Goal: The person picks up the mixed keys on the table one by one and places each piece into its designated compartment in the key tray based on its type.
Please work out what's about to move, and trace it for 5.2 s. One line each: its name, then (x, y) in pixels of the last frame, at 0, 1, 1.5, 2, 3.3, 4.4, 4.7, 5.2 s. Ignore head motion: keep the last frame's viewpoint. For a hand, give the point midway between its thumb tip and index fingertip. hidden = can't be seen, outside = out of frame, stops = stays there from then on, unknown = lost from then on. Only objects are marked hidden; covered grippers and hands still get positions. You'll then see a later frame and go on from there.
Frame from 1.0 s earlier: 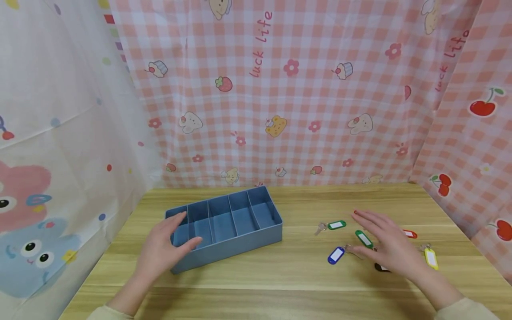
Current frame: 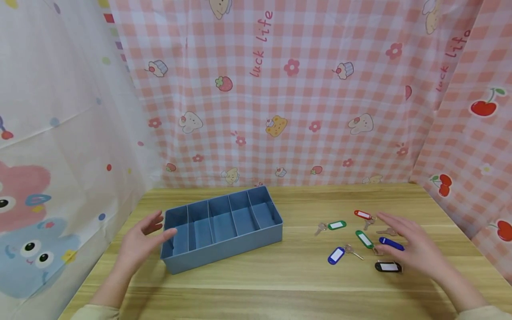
blue five-compartment tray: (222, 228) (222, 228) (223, 228) (234, 230) (261, 235) stops
left hand: (171, 216) (167, 224) (170, 226) (181, 225) (207, 222) stops
right hand: (369, 229) (392, 226) (403, 224) (416, 226) (420, 237) (416, 242) (417, 243) (421, 244)

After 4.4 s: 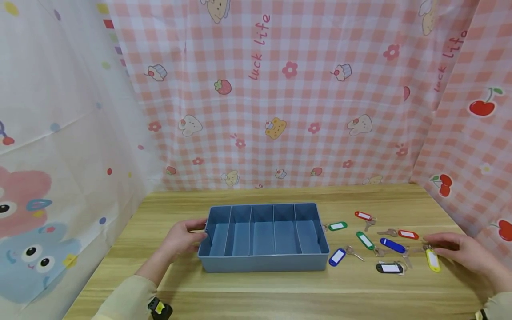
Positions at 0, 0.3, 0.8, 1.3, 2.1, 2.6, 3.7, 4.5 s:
key with yellow tag: (431, 258) (431, 258) (430, 258) (429, 258) (403, 239) (374, 227) (329, 213) (294, 214)
right hand: (417, 242) (418, 244) (422, 245) (422, 243) (398, 224) (371, 213) (326, 201) (292, 200)

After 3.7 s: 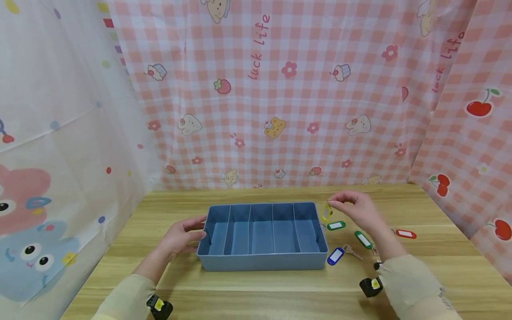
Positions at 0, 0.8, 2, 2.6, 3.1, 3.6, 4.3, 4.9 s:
key with yellow tag: (327, 212) (293, 213) (252, 216) (236, 217) (225, 217) (218, 218) (218, 222) (219, 236)
right hand: (324, 200) (291, 199) (250, 202) (234, 204) (223, 204) (217, 205) stops

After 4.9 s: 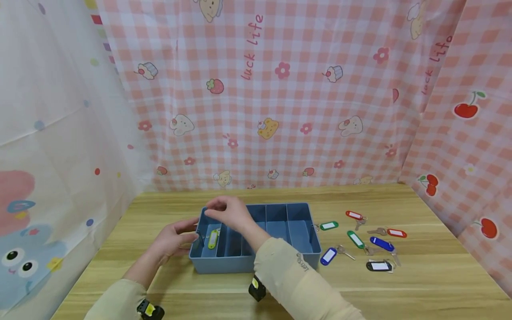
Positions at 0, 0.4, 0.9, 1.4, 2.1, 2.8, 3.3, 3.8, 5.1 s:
right hand: (207, 207) (204, 207) (208, 206) (215, 205) (235, 204) (256, 204) (273, 204) (292, 203) (331, 209)

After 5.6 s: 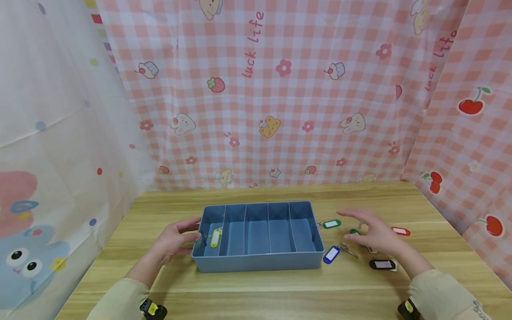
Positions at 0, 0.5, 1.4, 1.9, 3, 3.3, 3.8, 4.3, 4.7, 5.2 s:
key with blue tag: (333, 253) (333, 253) (333, 253) (333, 253) (333, 254) (334, 252) (339, 247) (343, 239) (343, 237) (340, 232)
right hand: (335, 222) (332, 234) (332, 240) (331, 243) (334, 242) (335, 239) (338, 233) (339, 227) (340, 224) (338, 219)

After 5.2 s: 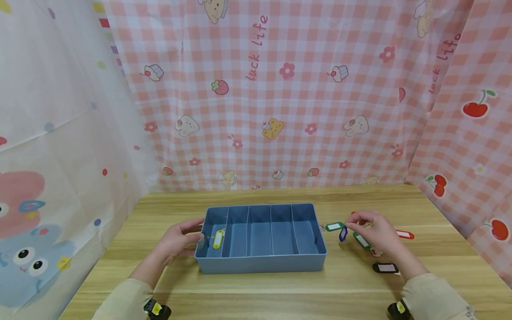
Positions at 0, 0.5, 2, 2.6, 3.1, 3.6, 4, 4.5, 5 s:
key with blue tag: (343, 234) (340, 228) (310, 218) (295, 216) (280, 214) (265, 214) (255, 215) (244, 218) (240, 216)
right hand: (341, 222) (337, 215) (308, 205) (292, 202) (277, 201) (262, 200) (252, 202) (241, 205) (237, 203)

